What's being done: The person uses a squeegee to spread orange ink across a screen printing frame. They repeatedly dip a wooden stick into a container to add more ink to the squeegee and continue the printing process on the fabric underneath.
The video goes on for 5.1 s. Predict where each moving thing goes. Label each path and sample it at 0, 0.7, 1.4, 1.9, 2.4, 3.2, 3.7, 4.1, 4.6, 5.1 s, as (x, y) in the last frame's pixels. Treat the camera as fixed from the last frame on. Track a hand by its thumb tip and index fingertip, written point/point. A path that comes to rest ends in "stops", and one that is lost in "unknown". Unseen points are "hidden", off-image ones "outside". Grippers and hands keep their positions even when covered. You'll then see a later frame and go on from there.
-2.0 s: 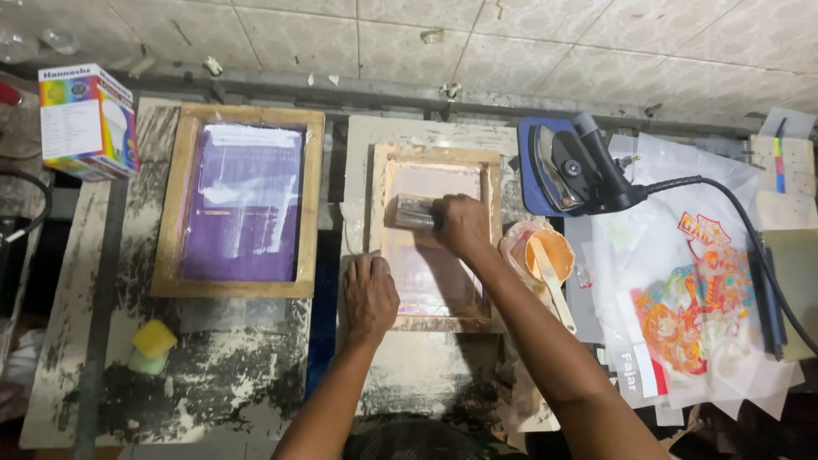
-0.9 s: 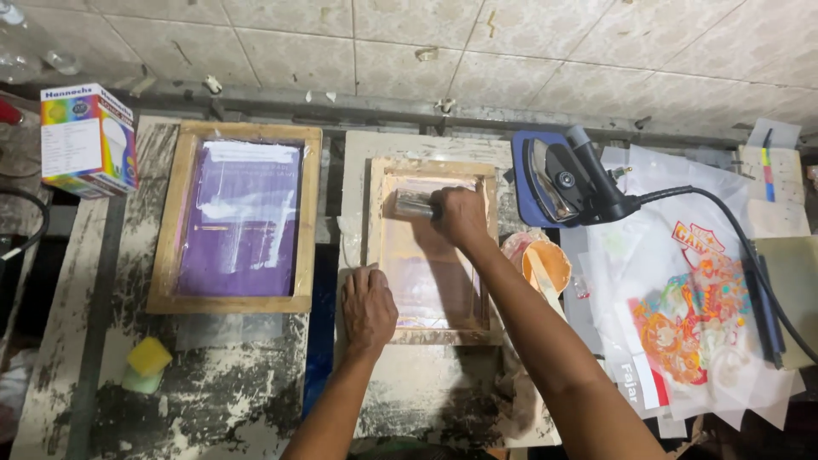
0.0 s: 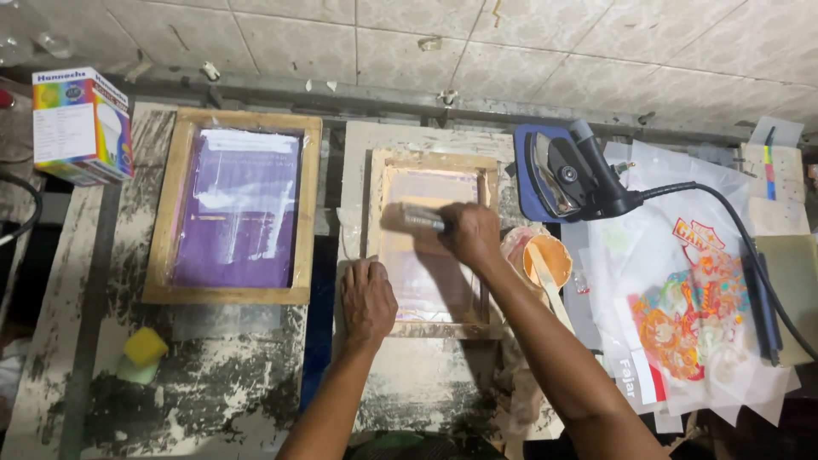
ink-stained dark-handled squeegee: (427, 220) (433, 244) (430, 259) (429, 199) (450, 187) (432, 236) (429, 180) (431, 169) (475, 205) (469, 260)
left hand: (385, 278)/(382, 280) (383, 279)/(382, 281) (383, 274)/(381, 277) (383, 271)/(382, 275) (384, 275)/(383, 276) (383, 270)/(383, 274) (383, 268)/(384, 273) (384, 270)/(384, 272) (390, 284)/(384, 282) (440, 266)/(446, 276)
right hand: (444, 235)/(448, 230) (447, 264)/(450, 256) (442, 269)/(437, 255) (438, 212)/(438, 198) (461, 202)/(459, 185) (446, 246)/(439, 229) (434, 192)/(424, 168) (441, 181)/(433, 159) (473, 216)/(484, 205) (450, 261)/(471, 263)

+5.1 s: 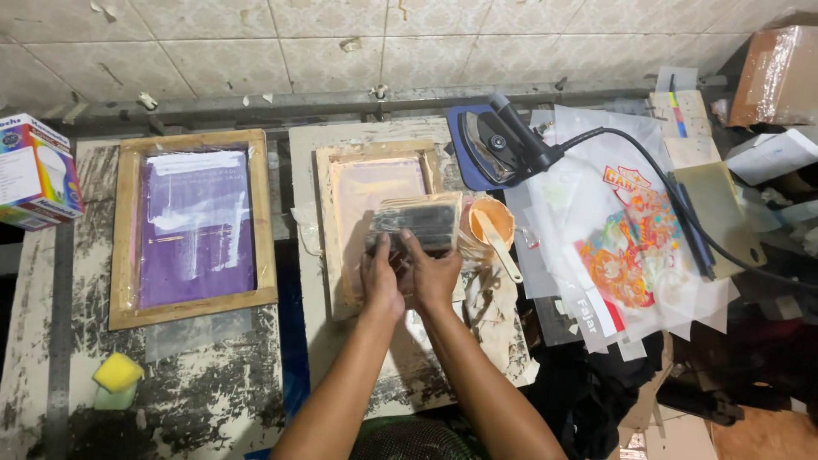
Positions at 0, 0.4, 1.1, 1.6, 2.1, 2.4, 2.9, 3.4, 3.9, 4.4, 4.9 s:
ink-stained dark-handled squeegee: (414, 226) (386, 240) (383, 238) (387, 227) (386, 220) (389, 223) (383, 232) (378, 236) (358, 245) (345, 264) (342, 273)
flat wooden ink stick: (497, 244) (497, 244) (522, 231) (480, 263) (477, 255) (477, 245) (463, 223) (450, 197) (430, 196) (400, 223) (408, 230)
left hand: (389, 236)/(400, 248) (351, 222)/(342, 228) (357, 205)/(351, 212) (363, 197)/(359, 201) (363, 187)/(354, 189) (368, 186)/(353, 189) (357, 194)/(352, 195) (349, 199)/(343, 205) (332, 217)/(327, 223) (320, 230)/(304, 237) (318, 236)/(313, 236)
right hand: (395, 228)/(416, 228) (461, 301)/(464, 287) (560, 273)/(548, 254) (513, 269)/(495, 270) (507, 257)/(489, 258) (505, 251)/(488, 248) (494, 231)/(480, 227) (477, 205)/(468, 201) (449, 213)/(447, 205) (421, 245)/(411, 226) (418, 265)/(412, 245)

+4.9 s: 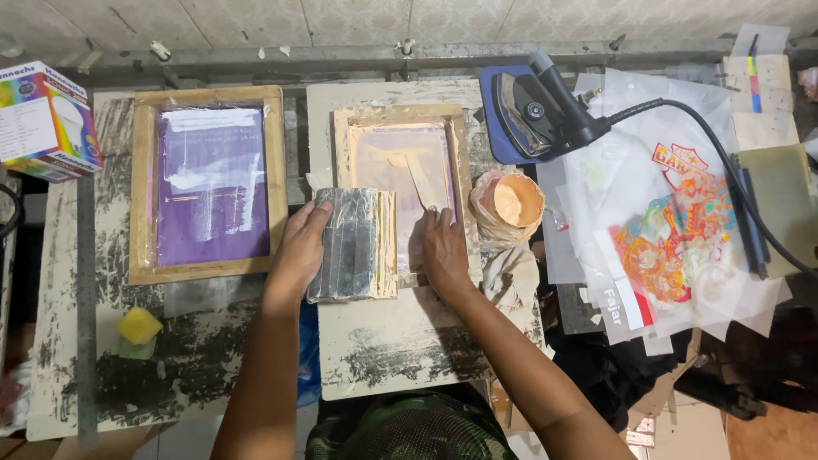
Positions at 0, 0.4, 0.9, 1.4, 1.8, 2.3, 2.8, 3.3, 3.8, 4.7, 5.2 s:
ink-stained dark-handled squeegee: (354, 244) (355, 237) (361, 217) (384, 203) (375, 192) (376, 190) (380, 191) (385, 193) (387, 198) (343, 194) (341, 195)
flat wooden ink stick: (428, 201) (440, 218) (479, 237) (503, 220) (500, 248) (493, 248) (493, 246) (493, 230) (495, 201) (455, 181) (430, 178)
left hand: (330, 205)/(326, 203) (321, 198)/(328, 195) (336, 190)/(329, 182) (376, 215)/(366, 209) (363, 213)/(363, 227) (360, 218)/(363, 226) (364, 216)/(361, 227) (373, 216)/(366, 235) (373, 222)/(365, 246) (325, 227)/(302, 227) (326, 224)/(303, 225)
right hand: (436, 238)/(432, 217) (442, 260)/(443, 238) (500, 266)/(488, 253) (530, 254)/(523, 236) (534, 263)/(524, 257) (525, 262)/(517, 258) (526, 263)/(517, 256) (528, 249)/(518, 239) (528, 217)/(519, 209) (475, 217)/(478, 182) (442, 187)/(439, 205)

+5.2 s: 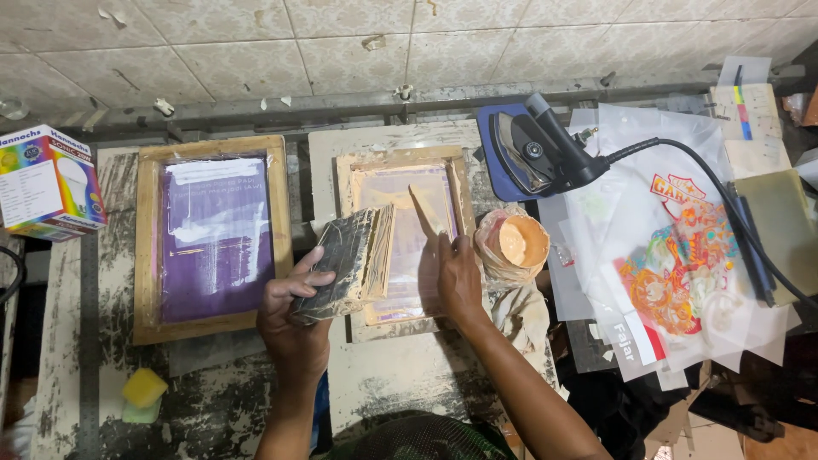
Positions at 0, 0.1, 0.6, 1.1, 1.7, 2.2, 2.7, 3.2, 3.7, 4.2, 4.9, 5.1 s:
ink-stained dark-handled squeegee: (348, 262) (348, 262) (340, 264) (341, 261) (317, 253) (312, 251) (360, 271) (366, 266) (376, 276) (374, 286) (382, 308) (368, 318)
flat wooden ink stick: (433, 226) (435, 229) (445, 247) (465, 260) (406, 238) (416, 247) (484, 245) (482, 307) (481, 314) (479, 305) (491, 270) (492, 253)
left hand: (333, 292)/(310, 297) (333, 291)/(310, 296) (343, 291)/(308, 289) (331, 278)/(292, 268) (304, 283)/(267, 281) (298, 270)/(259, 269) (330, 248)/(318, 246) (344, 220)/(337, 202) (358, 228)/(361, 217) (357, 239)/(358, 216) (370, 263)/(373, 237) (351, 280)/(352, 260)
right hand: (446, 237)/(443, 251) (443, 239)/(444, 259) (449, 282)/(446, 271) (479, 305)/(474, 278) (424, 264)/(417, 246) (436, 276)/(427, 268) (511, 287)/(509, 273) (532, 333)/(521, 319) (529, 335)/(517, 321) (525, 322)/(518, 313) (538, 293)/(532, 286) (535, 281)/(530, 266)

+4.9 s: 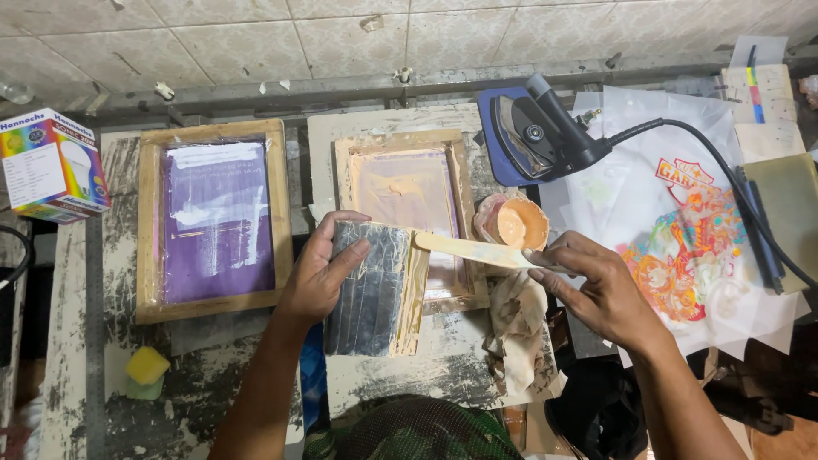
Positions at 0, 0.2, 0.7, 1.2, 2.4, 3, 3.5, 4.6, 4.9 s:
ink-stained dark-handled squeegee: (376, 289) (363, 299) (339, 294) (337, 291) (342, 296) (339, 297) (341, 294) (394, 271) (395, 251)
flat wooden ink stick: (486, 252) (488, 236) (433, 232) (424, 236) (477, 258) (443, 222) (442, 246) (524, 253) (524, 253)
left hand: (364, 244)/(368, 218) (346, 262)/(348, 242) (315, 260)/(314, 240) (314, 256)/(312, 235) (319, 254)/(318, 231) (318, 257)/(317, 234) (320, 251)/(320, 230) (367, 254)/(336, 259) (386, 243)/(360, 248)
right hand: (533, 274)/(527, 268) (530, 263)/(526, 248) (453, 267)/(449, 252) (445, 274)/(436, 258) (489, 288)/(488, 272) (449, 255)/(450, 239) (453, 290)/(451, 278) (444, 326)/(451, 281) (408, 279)/(399, 254)

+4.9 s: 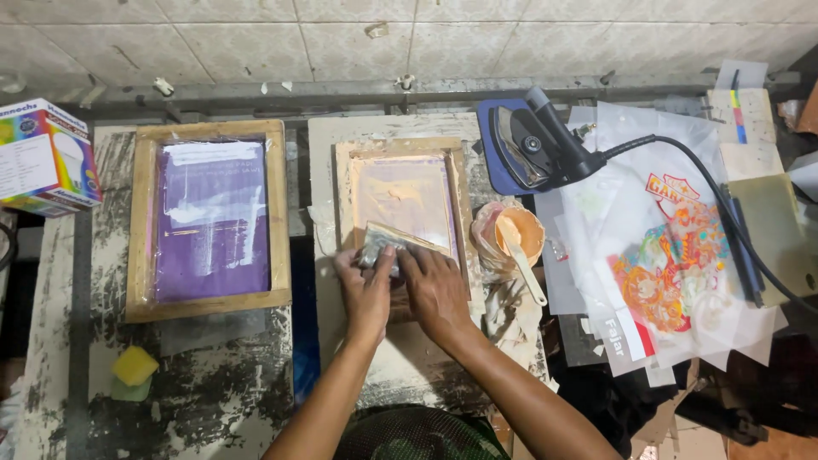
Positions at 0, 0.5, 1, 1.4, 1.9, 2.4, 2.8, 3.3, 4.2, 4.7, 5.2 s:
ink-stained dark-handled squeegee: (396, 253) (444, 182) (450, 180) (428, 183) (392, 185) (403, 211) (402, 202) (402, 190) (411, 219) (402, 225) (405, 228)
left hand: (389, 245)/(361, 250) (371, 270)/(355, 262) (370, 273)/(358, 264) (369, 270)/(359, 263) (367, 269)/(359, 261) (369, 271)/(361, 262) stops
right hand: (409, 281)/(400, 257) (441, 194)/(455, 185) (459, 186)/(461, 186) (430, 195)/(434, 190) (393, 208)/(393, 197) (412, 221)/(410, 220) (410, 211)/(405, 206) (414, 197)/(413, 195) (426, 228)/(423, 223) (415, 235)/(413, 237) (418, 238)/(417, 237)

